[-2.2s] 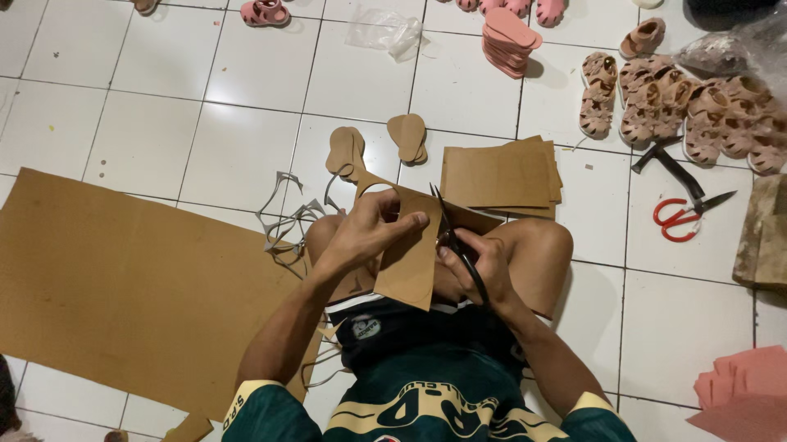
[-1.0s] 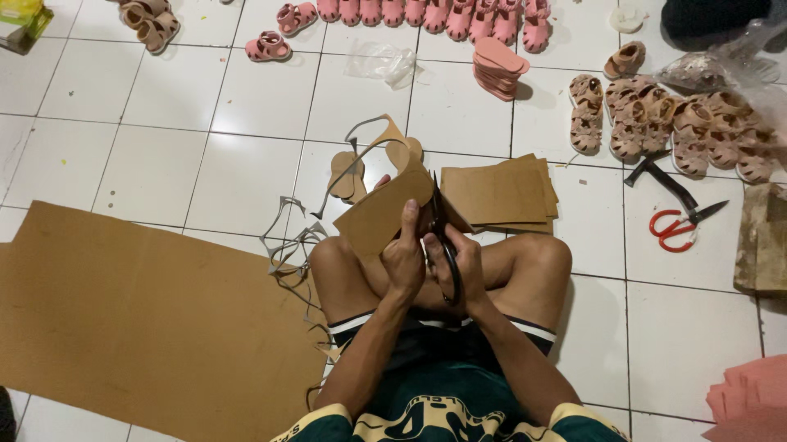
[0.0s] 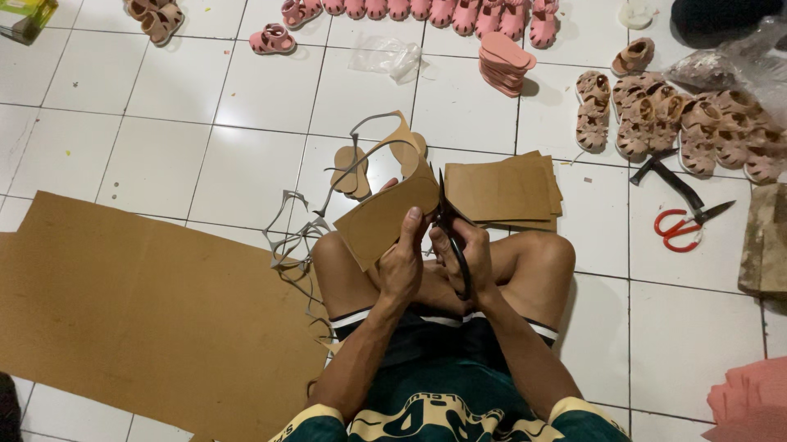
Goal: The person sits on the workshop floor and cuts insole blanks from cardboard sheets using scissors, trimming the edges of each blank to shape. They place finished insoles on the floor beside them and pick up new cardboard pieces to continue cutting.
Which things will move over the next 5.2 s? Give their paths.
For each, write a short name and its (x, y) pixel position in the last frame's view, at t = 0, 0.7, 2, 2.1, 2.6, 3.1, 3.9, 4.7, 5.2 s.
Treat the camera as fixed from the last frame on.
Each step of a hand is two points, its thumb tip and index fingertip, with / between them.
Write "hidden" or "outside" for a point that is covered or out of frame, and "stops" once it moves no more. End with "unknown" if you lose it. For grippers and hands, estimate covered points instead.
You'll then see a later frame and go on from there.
black scissors: (448, 225) (462, 215) (456, 244) (459, 244) (461, 247) (462, 248) (461, 259) (457, 262) (454, 265)
cardboard insole blank: (386, 216) (393, 184) (397, 208) (400, 209) (400, 206) (401, 198) (413, 199) (414, 210) (418, 219)
left hand: (414, 211)/(398, 182) (415, 195)/(407, 170) (415, 212)/(416, 209) (423, 216)/(428, 219) (424, 217)/(428, 225) (425, 219)/(423, 214) (424, 215)/(420, 199) (423, 224)/(419, 207) (419, 226)/(415, 212)
right hand: (431, 231)/(433, 237) (442, 224)/(442, 227) (441, 247)/(441, 246) (444, 246)/(444, 245) (448, 251)/(443, 245) (449, 257)/(446, 252) (446, 264)/(448, 263) (441, 265)/(446, 266) (443, 270)/(444, 266)

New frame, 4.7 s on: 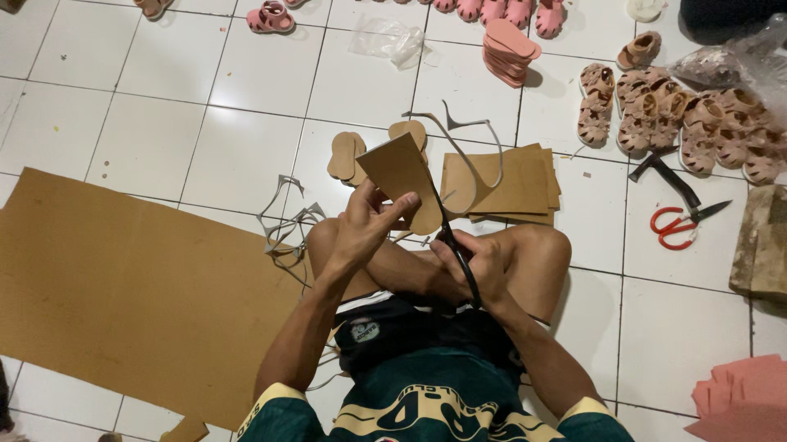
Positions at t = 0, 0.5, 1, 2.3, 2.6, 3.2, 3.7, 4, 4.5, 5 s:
black scissors: (450, 241) (448, 244) (459, 250) (462, 253) (458, 248) (454, 245) (454, 246) (454, 247) (457, 251) (443, 238)
cardboard insole blank: (402, 182) (406, 192) (419, 204) (427, 226) (426, 227) (423, 235) (425, 245) (422, 246) (416, 246) (403, 215)
left hand: (412, 196)/(407, 179) (408, 199)/(404, 186) (425, 207)/(424, 195) (427, 215)/(427, 205) (427, 216)/(428, 206) (425, 220)/(425, 212) (431, 233)/(431, 222) (427, 233)/(427, 225) (422, 235)/(423, 225) (419, 214)/(394, 185)
right hand: (433, 244)/(439, 245) (435, 250)/(437, 246) (443, 250)/(440, 228) (453, 250)/(444, 240) (449, 249)/(444, 238) (443, 249)/(444, 241) (445, 255)/(447, 249) (444, 256)/(442, 249) (448, 261)/(448, 257) (431, 238)/(432, 247)

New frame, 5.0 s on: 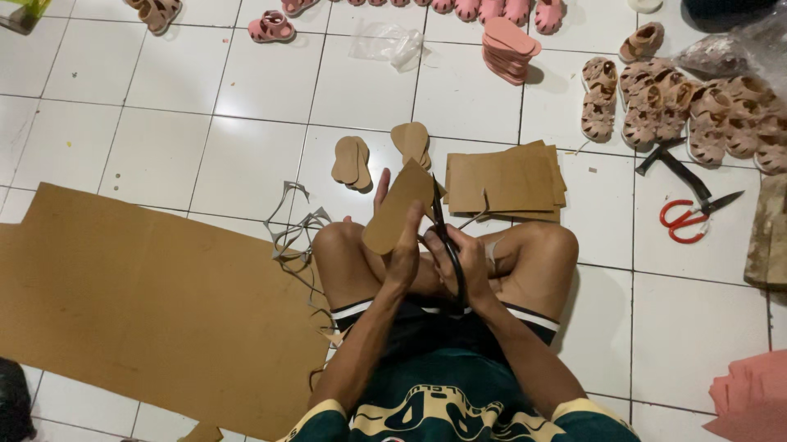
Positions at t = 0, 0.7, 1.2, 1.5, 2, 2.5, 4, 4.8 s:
black scissors: (443, 233) (446, 227) (448, 229) (449, 231) (442, 229) (436, 233) (409, 227) (394, 216)
cardboard insole blank: (398, 209) (400, 215) (397, 215) (394, 212) (391, 214) (385, 216) (358, 208) (340, 186)
left hand: (415, 208)/(388, 176) (415, 211)/(396, 183) (412, 213)/(401, 183) (410, 214)/(400, 182) (410, 213)/(416, 211) (402, 218)/(409, 218) (377, 211)/(382, 205) (356, 194)/(359, 194)
right hand: (429, 234)/(431, 243) (428, 226)/(433, 233) (433, 231)/(432, 231) (433, 233)/(434, 235) (424, 227)/(430, 231) (422, 234)/(425, 239) (395, 230)/(401, 234) (378, 222)/(385, 225)

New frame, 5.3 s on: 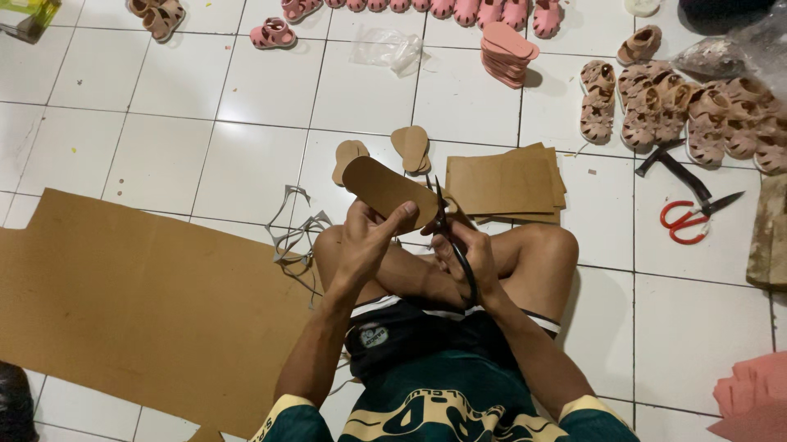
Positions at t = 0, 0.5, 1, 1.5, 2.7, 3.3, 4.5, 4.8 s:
black scissors: (446, 231) (429, 233) (417, 222) (408, 222) (398, 211) (356, 246) (427, 240) (426, 241)
cardboard insole blank: (390, 193) (360, 186) (344, 158) (326, 156) (310, 200) (303, 231) (353, 133) (353, 133)
cardboard piece with cut-out edge: hidden hidden hidden hidden hidden (365, 207) (392, 202) (372, 192)
left hand: (414, 205)/(414, 203) (394, 203)/(394, 204) (377, 188)/(376, 175) (364, 187)/(365, 177) (340, 203)/(344, 196) (333, 226)/(340, 224) (386, 197)/(381, 187) (371, 189)/(368, 182)
right hand: (433, 237)/(427, 234) (414, 240)/(416, 239) (400, 227)/(405, 229) (393, 230)/(400, 232) (373, 229)/(380, 210) (342, 260)/(345, 239) (413, 229)/(411, 232) (411, 231)/(409, 238)

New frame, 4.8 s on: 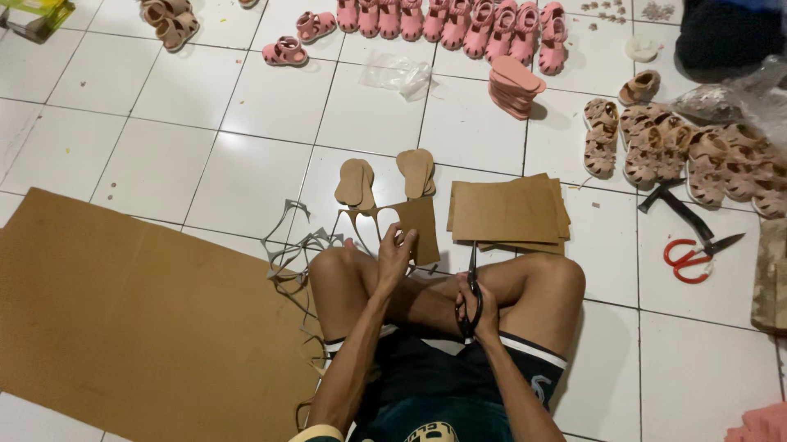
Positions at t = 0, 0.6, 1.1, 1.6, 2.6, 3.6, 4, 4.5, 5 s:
black scissors: (472, 286) (473, 283) (468, 268) (446, 274) (455, 279) (462, 288) (466, 289) (468, 298) (464, 303)
cardboard piece with cut-out edge: (417, 231) (356, 195) (401, 222) (389, 202) (410, 220) (417, 230) (424, 239) (427, 249) (424, 254)
left hand: (417, 228)/(411, 219) (365, 209)/(347, 195) (412, 242)/(406, 228) (397, 222)/(388, 196) (415, 235)/(405, 211) (422, 242)/(409, 220) (422, 237)/(415, 225) (424, 247)/(417, 236) (422, 253)/(417, 238)
right hand: (457, 275)/(452, 281) (455, 290)/(463, 269) (449, 275)/(463, 250) (435, 284)/(433, 256) (441, 283)/(442, 277) (448, 287)/(446, 283) (452, 288)/(452, 282) (451, 296)/(449, 285) (448, 301)/(448, 294)

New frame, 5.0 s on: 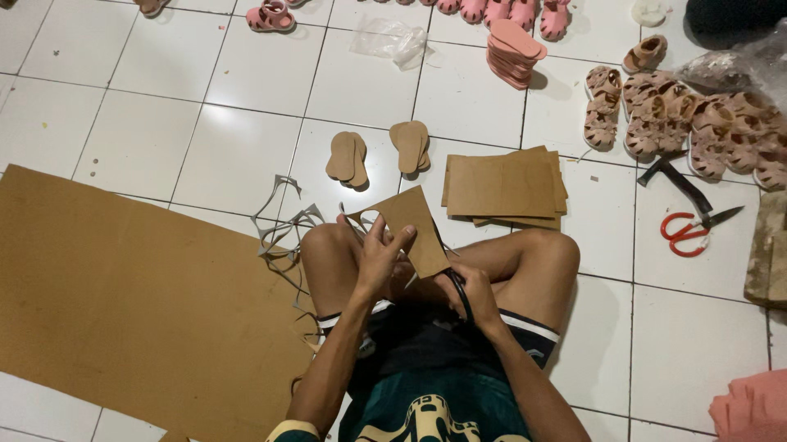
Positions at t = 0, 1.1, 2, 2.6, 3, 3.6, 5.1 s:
black scissors: (454, 277) (454, 273) (453, 280) (460, 290) (461, 292) (466, 283) (463, 270)
cardboard piece with cut-out edge: (413, 230) (416, 232) (414, 231) (420, 242) (422, 244) (430, 258) (430, 273)
left hand: (411, 229)/(406, 213) (410, 229)/(411, 218) (412, 228)/(405, 217) (417, 239)/(406, 237) (418, 235)/(409, 219) (424, 245)/(415, 239) (434, 259)/(419, 260)
right hand: (438, 276)/(438, 269) (435, 269)/(432, 259) (436, 279)/(438, 261) (442, 281)/(443, 279) (445, 284)/(444, 283) (447, 282)/(448, 277) (454, 279)/(454, 271)

